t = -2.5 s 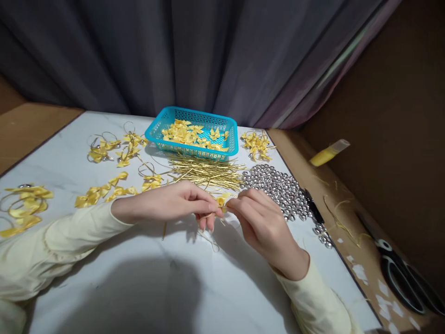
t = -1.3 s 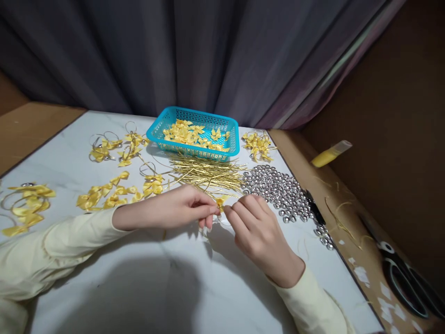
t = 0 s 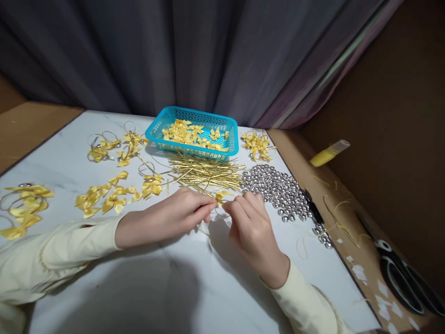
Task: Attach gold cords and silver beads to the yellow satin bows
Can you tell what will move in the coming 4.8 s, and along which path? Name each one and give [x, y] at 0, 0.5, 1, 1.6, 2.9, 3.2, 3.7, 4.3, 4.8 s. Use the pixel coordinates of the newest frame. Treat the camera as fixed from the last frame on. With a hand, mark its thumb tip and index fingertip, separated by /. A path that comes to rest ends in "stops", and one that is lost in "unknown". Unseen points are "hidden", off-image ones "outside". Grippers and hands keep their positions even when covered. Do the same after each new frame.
yellow satin bow with gold cord: [219, 199] [218, 197] [213, 195] [210, 200] [209, 211] [208, 211] [208, 212] [215, 209] [218, 208]
left hand: [213, 206]/[205, 223] [214, 210]/[211, 220] [210, 212]/[209, 218] [213, 221]/[208, 230] [217, 196]/[203, 211] [216, 198]/[208, 209] [213, 206]/[203, 210] [215, 205]/[203, 208] [220, 207]/[202, 220]
right hand: [236, 210]/[226, 221] [232, 209]/[223, 221] [228, 209]/[219, 220] [224, 211]/[216, 221] [221, 206]/[221, 197] [218, 210]/[213, 211] [217, 210]/[209, 214] [220, 205]/[214, 206] [222, 205]/[216, 209]

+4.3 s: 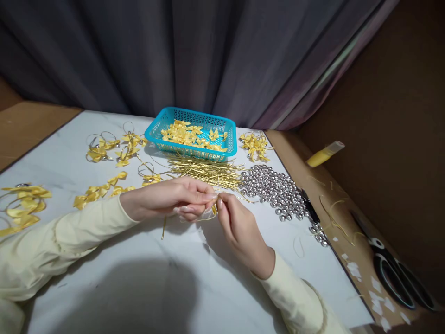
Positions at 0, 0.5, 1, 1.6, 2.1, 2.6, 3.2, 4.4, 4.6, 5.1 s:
yellow satin bow with gold cord: [214, 209] [217, 207] [211, 202] [217, 197] [214, 197] [212, 199] [210, 210] [214, 212] [214, 212] [217, 209]
left hand: [214, 205]/[203, 207] [219, 207]/[202, 219] [212, 188]/[198, 196] [218, 205]/[203, 218] [215, 207]/[207, 218] [210, 208]/[208, 219] [206, 211]/[201, 219] [205, 213]/[201, 222] stops
right hand: [220, 205]/[213, 206] [221, 204]/[216, 209] [220, 206]/[214, 205] [221, 206]/[216, 211] [218, 208]/[213, 210] [217, 212]/[213, 213] [215, 213]/[213, 213] [218, 212]/[213, 213] [217, 212]/[212, 213] [221, 207]/[216, 209]

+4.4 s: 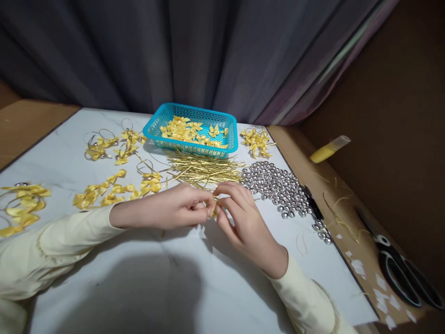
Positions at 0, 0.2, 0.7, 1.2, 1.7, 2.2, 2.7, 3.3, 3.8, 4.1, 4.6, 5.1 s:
yellow satin bow with gold cord: [213, 210] [214, 210] [217, 206] [216, 199] [212, 208] [212, 214] [213, 216] [216, 206] [216, 233] [216, 211] [215, 204] [218, 199]
left hand: [205, 211]/[201, 221] [204, 212]/[198, 221] [203, 212]/[199, 221] [220, 213]/[212, 221] [216, 198]/[203, 210] [212, 208]/[198, 209] [209, 212]/[198, 209] [219, 218]/[199, 228] [221, 214]/[201, 228] [220, 198]/[202, 211] [220, 193]/[209, 210] [220, 195]/[208, 213]
right hand: [218, 210]/[212, 211] [217, 209]/[212, 211] [221, 205]/[217, 206] [222, 206]/[220, 208] [221, 205]/[220, 205] [218, 209]/[214, 210] [218, 210]/[212, 213] [220, 207]/[215, 212] [233, 197]/[226, 203] [224, 207]/[228, 200] [209, 218]/[222, 219] [218, 209]/[214, 212]

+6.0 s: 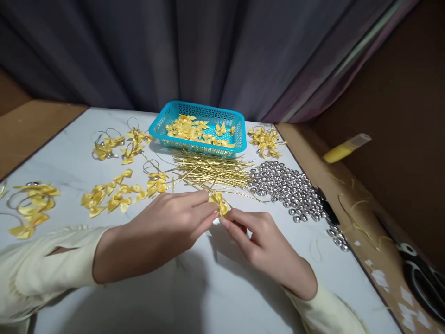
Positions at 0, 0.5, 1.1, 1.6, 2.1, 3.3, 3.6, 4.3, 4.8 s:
yellow satin bow with gold cord: [219, 203] [223, 203] [228, 207] [228, 207] [226, 207] [226, 209] [225, 210] [227, 211] [231, 227]
left hand: [211, 212]/[208, 218] [209, 216]/[212, 222] [212, 217]/[214, 228] [215, 214]/[218, 222] [215, 218]/[212, 231] [214, 213]/[217, 222] [214, 219]/[214, 229] [215, 219]/[215, 230] [219, 221]/[203, 243]
right hand: [224, 223]/[230, 239] [229, 226]/[231, 240] [233, 230]/[241, 249] [233, 229]/[239, 248] [232, 230]/[239, 250] [231, 229]/[240, 247] [231, 232]/[239, 250] [233, 226]/[240, 241] [246, 228]/[219, 208]

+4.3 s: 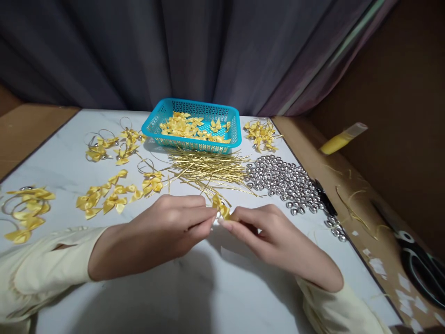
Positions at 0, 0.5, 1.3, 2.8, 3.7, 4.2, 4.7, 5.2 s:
yellow satin bow with gold cord: [220, 207] [225, 222] [223, 232] [217, 207] [218, 203] [219, 204] [215, 200] [215, 199]
left hand: [208, 215]/[209, 227] [213, 217]/[197, 240] [215, 223]/[200, 244] [211, 206]/[218, 214] [209, 204]/[215, 211] [208, 205]/[216, 215] [210, 206]/[206, 224] [213, 208]/[207, 225]
right hand: [227, 221]/[235, 236] [240, 223]/[211, 204] [235, 221]/[220, 226] [220, 214]/[221, 217] [227, 213]/[220, 220] [232, 215]/[227, 231] [228, 216]/[219, 229] [225, 214]/[216, 224]

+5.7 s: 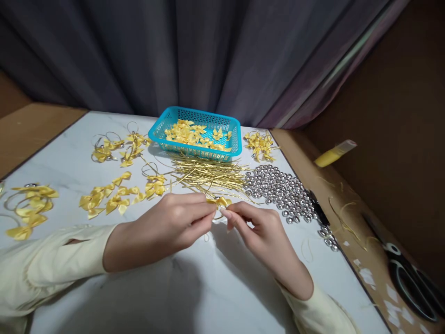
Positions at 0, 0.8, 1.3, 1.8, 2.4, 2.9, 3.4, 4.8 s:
yellow satin bow with gold cord: [220, 202] [222, 203] [222, 204] [225, 212] [217, 226] [217, 225] [219, 219] [219, 202]
left hand: [213, 212]/[210, 225] [211, 207]/[210, 222] [213, 208]/[212, 223] [217, 214]/[210, 231] [214, 226]/[211, 233] [215, 221]/[209, 234] [214, 209]/[215, 220] [210, 207]/[207, 219]
right hand: [227, 211]/[225, 226] [231, 219]/[227, 233] [229, 222]/[225, 232] [233, 218]/[219, 208] [227, 222]/[213, 220] [224, 218]/[213, 217] [232, 214]/[221, 209] [226, 215]/[220, 216]

